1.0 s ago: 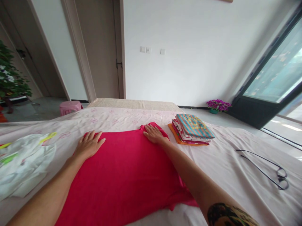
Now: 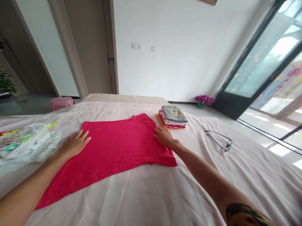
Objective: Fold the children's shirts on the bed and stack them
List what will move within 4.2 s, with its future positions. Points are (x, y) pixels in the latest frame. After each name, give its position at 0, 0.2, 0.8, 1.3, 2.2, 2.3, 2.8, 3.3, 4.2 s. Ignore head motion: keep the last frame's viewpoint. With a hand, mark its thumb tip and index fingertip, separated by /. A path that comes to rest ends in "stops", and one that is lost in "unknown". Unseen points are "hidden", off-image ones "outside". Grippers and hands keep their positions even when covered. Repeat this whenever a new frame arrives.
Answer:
left hand: (88, 138)/(87, 132) (86, 146)/(87, 140) (88, 154)/(93, 155) (88, 178)/(93, 168) (68, 187)/(79, 181) (68, 188)/(79, 181) (65, 193)/(63, 197) (127, 148)/(129, 140) (121, 153)/(124, 142)
right hand: (155, 135)/(154, 130) (159, 152)/(157, 148) (156, 136)/(153, 136) (156, 140)/(156, 136) (163, 143)/(159, 140) (164, 144)/(160, 141) (181, 153)/(180, 156) (157, 132)/(159, 133) (150, 133)/(153, 127)

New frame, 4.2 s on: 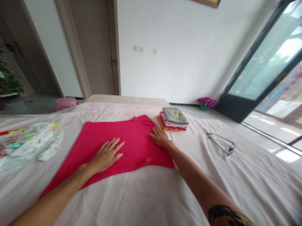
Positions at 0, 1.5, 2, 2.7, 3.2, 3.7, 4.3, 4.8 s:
bright pink cartoon-print children's shirt: (120, 145) (117, 145) (119, 138) stops
left hand: (121, 154)/(123, 143) (52, 172)/(57, 171) (78, 138)/(77, 138) (70, 158)/(72, 147) (110, 146)/(115, 144) (139, 149)/(144, 147) (146, 146)/(150, 140) (147, 146)/(149, 138)
right hand: (150, 134)/(153, 128) (161, 151)/(156, 148) (152, 129)/(151, 127) (163, 143)/(164, 139) (159, 129)/(162, 134) (157, 128)/(159, 128) stops

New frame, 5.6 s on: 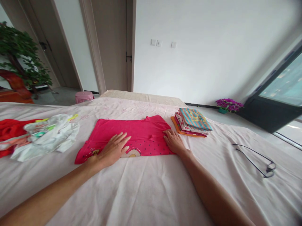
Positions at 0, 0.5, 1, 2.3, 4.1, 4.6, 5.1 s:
left hand: (127, 147)/(130, 138) (91, 147)/(87, 146) (93, 146)/(93, 145) (85, 143)/(86, 136) unknown
right hand: (165, 136)/(163, 132) (165, 136)/(163, 132) (165, 136)/(163, 132) (165, 136)/(163, 132) (160, 118)/(160, 115) (166, 119)/(163, 118) (171, 131)/(167, 130)

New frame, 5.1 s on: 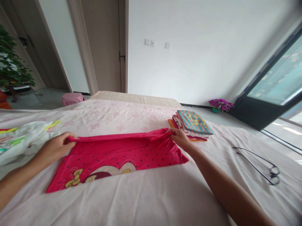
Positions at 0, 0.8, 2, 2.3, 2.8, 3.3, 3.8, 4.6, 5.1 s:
left hand: (75, 142)/(76, 140) (75, 148)/(84, 142) (156, 148)/(151, 136) (157, 149)/(152, 136) (155, 143)/(155, 144) (154, 144)/(155, 146) (153, 142)/(155, 144) (149, 146)/(153, 146) (149, 144)/(153, 143)
right hand: (170, 137)/(166, 135) (177, 148)/(168, 146) unknown

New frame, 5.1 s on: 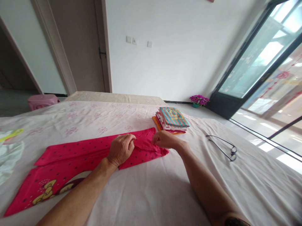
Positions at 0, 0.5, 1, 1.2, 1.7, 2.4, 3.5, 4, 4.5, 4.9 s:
bright pink cartoon-print children's shirt: (101, 158) (100, 158) (104, 154) (104, 154) (102, 156) (103, 156) (107, 155) (103, 156) (101, 155) (101, 155)
left hand: (132, 142)/(135, 141) (130, 145)/(133, 137) (134, 145)/(133, 150) (125, 141)/(124, 148) (52, 163)/(59, 160) (46, 164)/(53, 163) (80, 155)/(78, 142) (65, 158)/(61, 146) stops
right hand: (159, 143)/(153, 146) (153, 145)/(147, 146) (150, 144)/(145, 143) (148, 147)/(144, 147) (126, 145)/(127, 145) (129, 146)/(123, 147) (139, 141)/(137, 133) (132, 146)/(133, 134) (143, 151)/(147, 139) (149, 148)/(156, 139)

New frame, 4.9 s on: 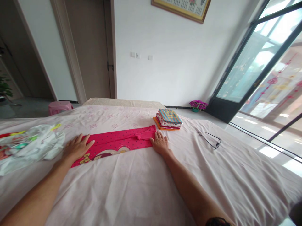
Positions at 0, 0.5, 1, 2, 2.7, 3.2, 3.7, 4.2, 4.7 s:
bright pink cartoon-print children's shirt: (116, 142) (117, 142) (120, 141) (122, 142) (119, 142) (120, 142) (123, 141) (135, 138) (137, 138)
left hand: (93, 141)/(89, 135) (92, 141)/(88, 136) (137, 129)/(140, 130) (140, 140)/(138, 132) unknown
right hand: (151, 138)/(156, 133) (152, 139)/(151, 137) (151, 139)/(149, 140) (151, 139)/(152, 131) stops

